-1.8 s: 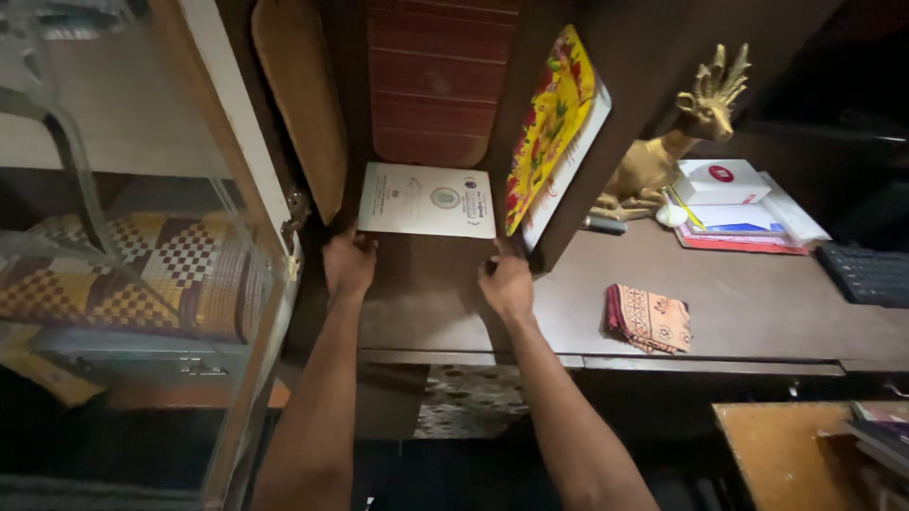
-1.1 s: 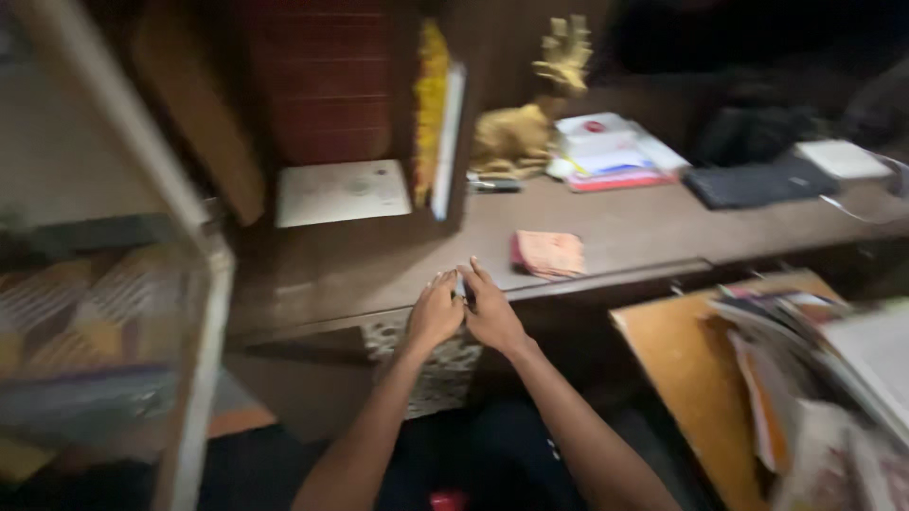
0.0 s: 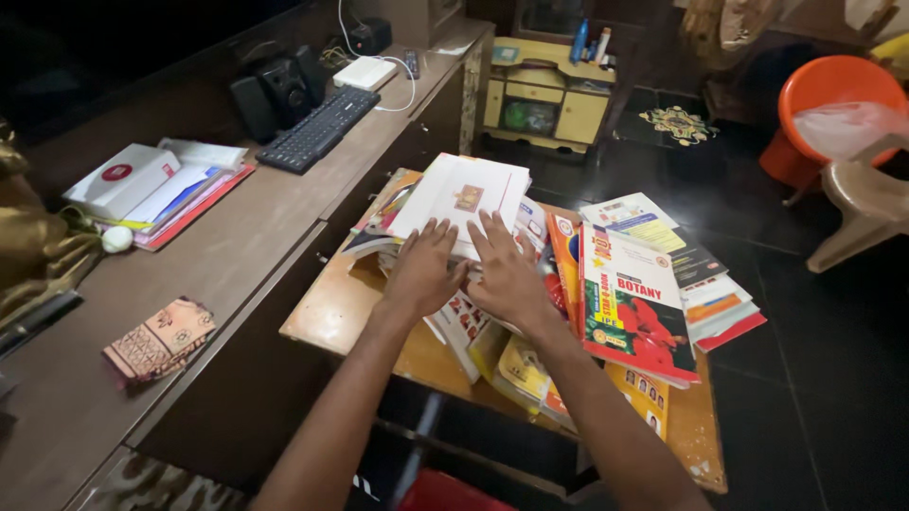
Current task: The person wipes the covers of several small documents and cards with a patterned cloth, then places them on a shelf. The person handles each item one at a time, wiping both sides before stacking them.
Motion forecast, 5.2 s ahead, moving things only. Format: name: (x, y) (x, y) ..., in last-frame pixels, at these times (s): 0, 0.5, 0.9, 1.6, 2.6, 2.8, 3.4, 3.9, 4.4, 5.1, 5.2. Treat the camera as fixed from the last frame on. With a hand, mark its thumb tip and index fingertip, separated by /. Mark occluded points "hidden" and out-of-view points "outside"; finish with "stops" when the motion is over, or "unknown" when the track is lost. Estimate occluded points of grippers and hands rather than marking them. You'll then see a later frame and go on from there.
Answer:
colourful deity card with white back: (469, 200) (464, 210) (466, 219) (460, 220) (311, 286) (237, 319) (63, 472) (47, 473) (5, 489) (21, 468) (21, 469)
folded peach and maroon patterned cloth: (159, 342) (159, 342) (159, 342) (159, 342) (159, 342) (159, 342) (159, 342) (180, 306) (44, 446) outside (21, 473)
left hand: (467, 264)/(454, 225) (441, 260)/(450, 249) (424, 259)/(413, 237) (440, 253)/(421, 239) (253, 296)/(264, 281) (180, 337)/(182, 325) outside outside outside outside outside
right hand: (473, 276)/(473, 225) (479, 271)/(470, 248) (480, 269)/(475, 264) (466, 289)/(471, 272) (380, 249)/(384, 226) (313, 274)/(315, 259) (160, 388)/(146, 376) (196, 314)/(191, 308) (98, 444)/(45, 436) outside (42, 495)/outside

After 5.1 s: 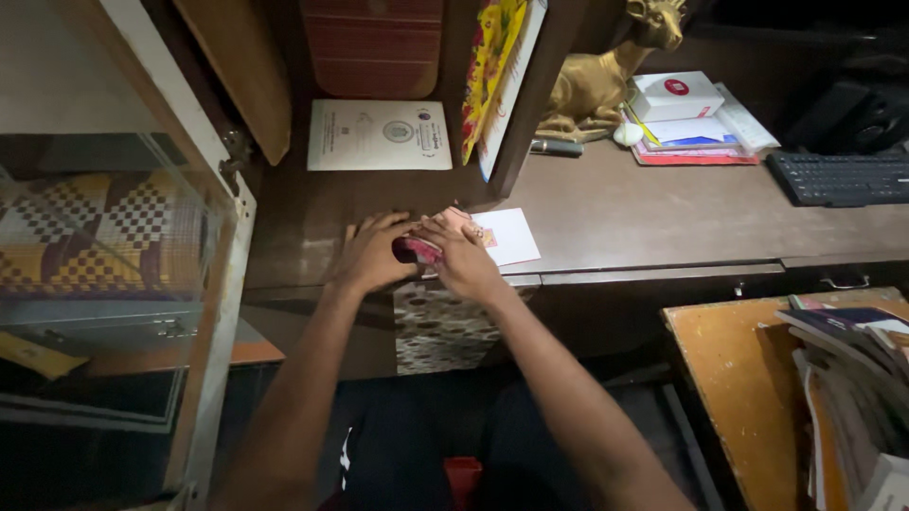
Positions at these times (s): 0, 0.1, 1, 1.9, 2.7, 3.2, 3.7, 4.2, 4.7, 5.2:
folded peach and maroon patterned cloth: (442, 234) (457, 230) (451, 262) (589, 228) (556, 231) (455, 236) (493, 221) (511, 238) (493, 222) (575, 224)
left hand: (422, 274)/(413, 225) (428, 275)/(412, 227) (411, 242)/(418, 234) (443, 249)/(445, 241) (434, 261)/(416, 228) (425, 260)/(419, 215) (431, 265)/(415, 213) (433, 264)/(417, 216) (433, 265)/(417, 216) (432, 263)/(410, 201)
right hand: (432, 262)/(416, 234) (446, 249)/(430, 231) (433, 298)/(424, 248) (594, 221)/(585, 209) (537, 245)/(541, 212) (439, 270)/(430, 233) (476, 242)/(475, 208) (488, 258)/(497, 219) (471, 241)/(472, 207) (527, 238)/(541, 204)

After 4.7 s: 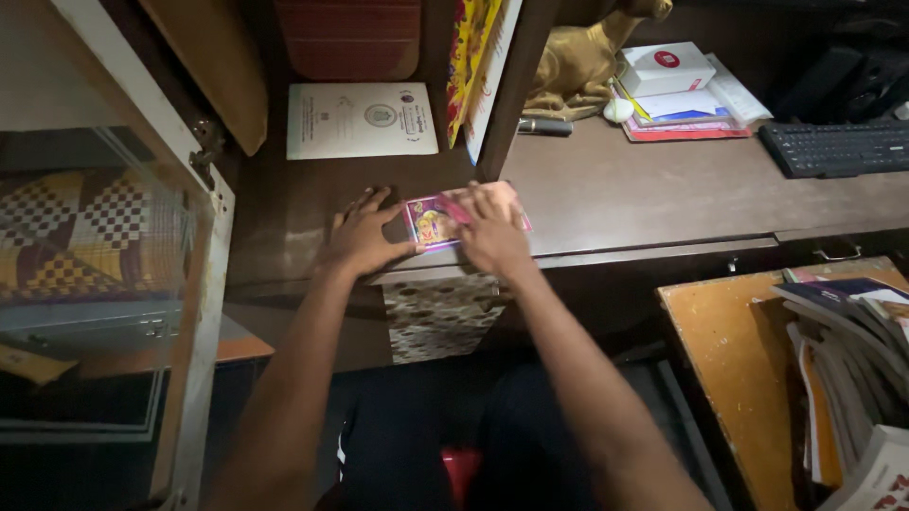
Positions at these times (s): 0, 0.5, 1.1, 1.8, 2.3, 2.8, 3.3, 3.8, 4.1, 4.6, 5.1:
colourful deity card with white back: (456, 217) (464, 216) (468, 217) (398, 172) (363, 122) (363, 108) (362, 109) (363, 117) stops
folded peach and maroon patterned cloth: (480, 207) (563, 207) (557, 212) stops
left hand: (420, 254)/(402, 204) (419, 251)/(394, 188) (434, 220)/(425, 191) (348, 195)/(328, 158) (330, 157)/(306, 114) (328, 142)/(320, 123) (329, 141)/(304, 112) (336, 146)/(307, 106) (382, 188)/(354, 149) (522, 245)/(509, 194) (751, 312)/(766, 262)
right hand: (458, 227)/(458, 192) (516, 222)/(529, 187) (487, 246)/(485, 230) (463, 192)/(468, 181) (417, 146)/(422, 124) (405, 149)/(422, 107) (394, 140)/(411, 109) (393, 145)/(412, 107) (400, 190)/(410, 153) (539, 257)/(561, 219) (773, 336)/(828, 301)

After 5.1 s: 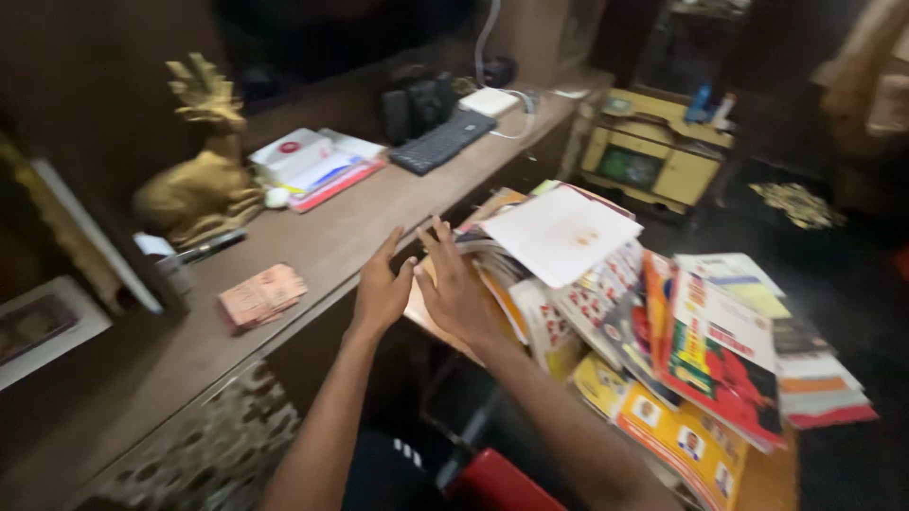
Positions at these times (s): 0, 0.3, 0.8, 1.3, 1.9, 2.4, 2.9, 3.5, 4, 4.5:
long cream card with gold motifs: (581, 238) (581, 238) (571, 238) (572, 236) (535, 240) (470, 269) (416, 260) (265, 308) (188, 356) (160, 358)
folded peach and maroon patterned cloth: (261, 297) (261, 297) (261, 297) (261, 297) (261, 297) (261, 297) (261, 297) (261, 297) (261, 297) (267, 274)
plain white paper sheet: (538, 223) (538, 223) (538, 223) (526, 217) (466, 247) outside stops
left hand: (411, 262)/(398, 227) (497, 254)/(482, 251) (510, 262)/(498, 256) (533, 263)/(518, 246) (464, 233)/(474, 231) (408, 319)/(394, 301) (393, 311)/(389, 294) (234, 348)/(186, 323) (157, 388)/(121, 371) (138, 394)/(106, 391)
right hand: (416, 269)/(420, 229) (513, 279)/(525, 233) (546, 284)/(542, 276) (542, 295)/(545, 281) (568, 251)/(596, 216) (518, 263)/(520, 247) (475, 280)/(480, 253) (348, 287)/(345, 256) (275, 312)/(268, 293) (280, 287)/(270, 277)

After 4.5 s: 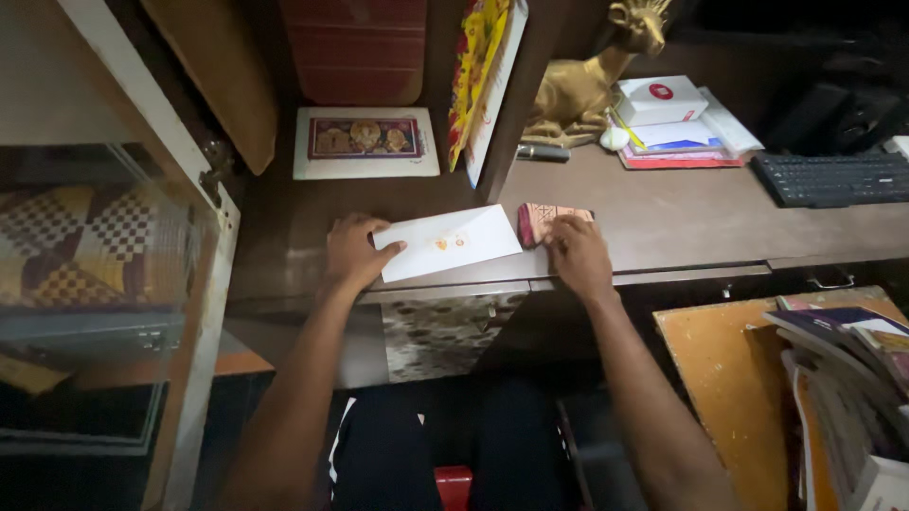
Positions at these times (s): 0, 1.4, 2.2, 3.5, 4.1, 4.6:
long cream card with gold motifs: (446, 243) (440, 239) (455, 242) (467, 248) (476, 227) (464, 251)
folded peach and maroon patterned cloth: (555, 223) (480, 215) (404, 248) (476, 229) (600, 221) (512, 241)
left hand: (402, 247)/(385, 228) (388, 242)/(389, 225) (372, 227)/(389, 222) (422, 284)/(416, 271) (405, 222)/(400, 208) (407, 239)/(399, 237)
right hand: (553, 239)/(550, 224) (480, 236)/(469, 208) (382, 279)/(381, 237) (459, 250)/(459, 221) (604, 217)/(588, 218) (499, 262)/(509, 224)

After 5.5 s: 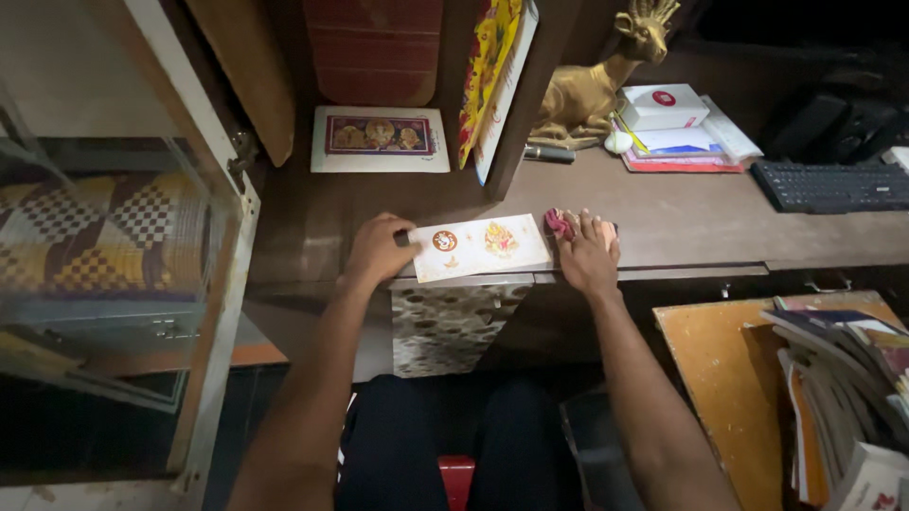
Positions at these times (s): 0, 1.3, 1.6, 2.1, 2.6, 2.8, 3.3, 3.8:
long cream card with gold motifs: (479, 247) (397, 198) (378, 162) (380, 125) (383, 128) (383, 129) (379, 117) hidden
left hand: (420, 247)/(412, 229) (341, 191)/(318, 173) (339, 173)/(318, 145) (354, 140)/(318, 100) (354, 152)/(335, 106) (358, 160)/(332, 113) (376, 160)/(351, 123) (439, 288)/(441, 276)
right hand: (559, 235)/(569, 212) (460, 203)/(467, 196) (438, 169)/(443, 157) (435, 141)/(432, 119) (438, 150)/(431, 128) (436, 152)/(430, 128) (411, 177)/(401, 147) (479, 358)/(453, 352)

